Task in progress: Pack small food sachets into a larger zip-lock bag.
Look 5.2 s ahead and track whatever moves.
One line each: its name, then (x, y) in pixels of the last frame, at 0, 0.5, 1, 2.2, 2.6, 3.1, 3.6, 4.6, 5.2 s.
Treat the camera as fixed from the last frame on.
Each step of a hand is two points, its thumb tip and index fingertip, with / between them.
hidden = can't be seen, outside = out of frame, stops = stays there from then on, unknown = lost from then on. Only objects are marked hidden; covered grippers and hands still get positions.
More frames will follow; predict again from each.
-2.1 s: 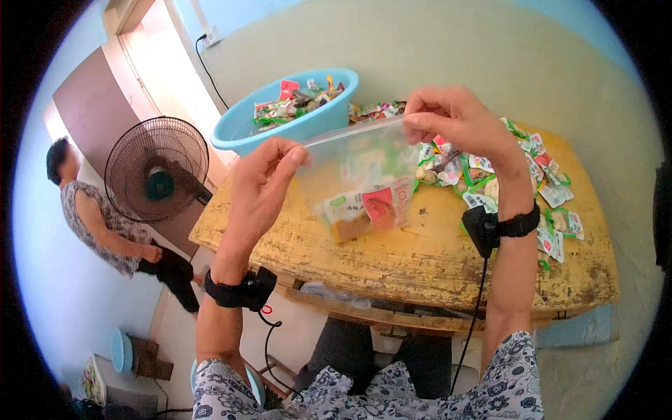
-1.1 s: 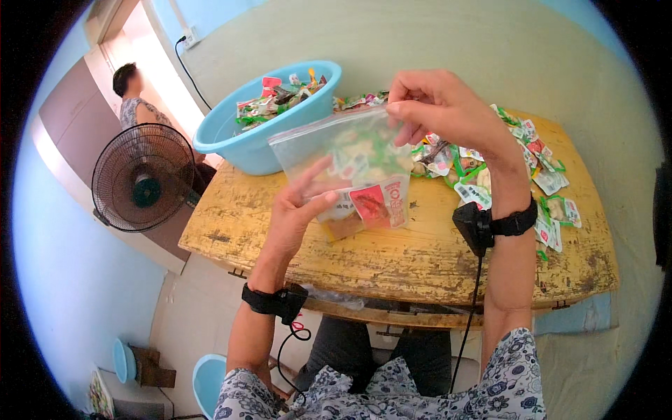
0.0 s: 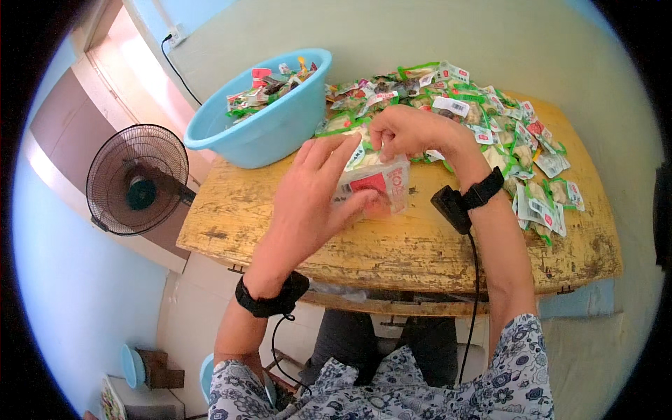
clear zip-lock bag with red and yellow sachets: (370, 184) (334, 192) (185, 344) (260, 377) (251, 380) stops
clear zip-lock bag: hidden hidden hidden hidden hidden hidden (333, 285) (365, 329) (399, 328)
left hand: (369, 193)/(363, 135) (308, 195)/(310, 189) (179, 347)/(185, 344) (275, 394)/(277, 394) (215, 371)/(216, 367) (257, 307)/(254, 294) (303, 286)/(299, 282) (299, 302)/(294, 293) (341, 331)/(337, 325)
right hand: (386, 161)/(385, 150) (376, 154)/(381, 150) (374, 175)/(380, 171) (435, 133)/(426, 117) (398, 175)/(385, 155) (407, 257)/(400, 242) (406, 311)/(402, 306) (444, 299)/(445, 299) (485, 287)/(486, 285)

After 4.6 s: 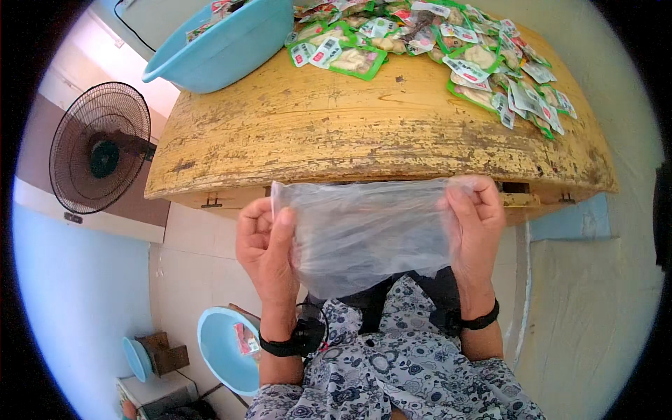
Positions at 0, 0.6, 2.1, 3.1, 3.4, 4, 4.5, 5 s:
clear zip-lock bag: (368, 233) (408, 229) (461, 192) (350, 198) (295, 185) (198, 121) (304, 87) (374, 88)
green-edged sachet of white food: hidden hidden hidden hidden (501, 90) (482, 63) (469, 87) (443, 123)
left hand: (280, 211)/(273, 202) (336, 243)/(330, 236) (417, 216)/(410, 211) (278, 191)/(271, 186) (226, 189)/(222, 183) (163, 155)/(153, 145) (353, 129)/(366, 69) (409, 143)/(427, 71)
right hand: (456, 186)/(456, 187) (497, 177)/(497, 175) (473, 209)/(468, 211) (525, 82)/(527, 82) (503, 98)/(506, 77) (505, 65)/(501, 56) (488, 76)/(490, 56) (457, 130)/(455, 104)

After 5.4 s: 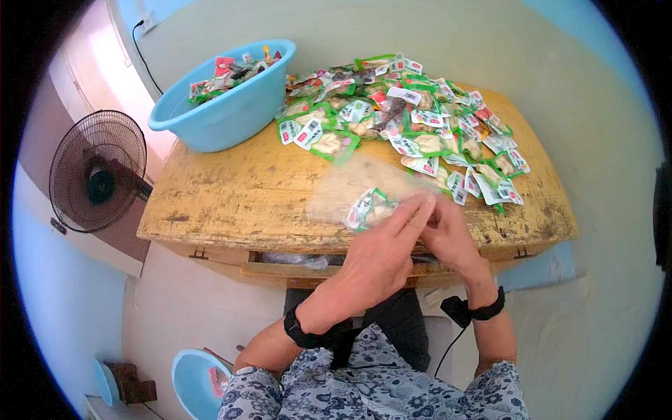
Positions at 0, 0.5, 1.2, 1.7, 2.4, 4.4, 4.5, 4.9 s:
clear zip-lock bag: (359, 196) (354, 188) (365, 192) (363, 191) (367, 190) (395, 198) (391, 198) (387, 210)
green-edged sachet of white food: (374, 212) (388, 230) (450, 216) (441, 207) (442, 206) (384, 205) (378, 205) (373, 211)
left hand: (400, 247)/(430, 198) (380, 235)/(385, 184) (371, 234)/(372, 184) (370, 233)/(371, 184) (370, 237)/(371, 186) (418, 261)/(442, 217) (413, 260)/(436, 215) (348, 170)/(330, 148)
right hand: (407, 221)/(407, 202) (416, 230)/(414, 222) (484, 222)/(483, 214) (462, 224)/(461, 215) (449, 224)/(463, 194) (407, 217)/(406, 198) (407, 218)/(405, 199) (403, 215)/(392, 191)

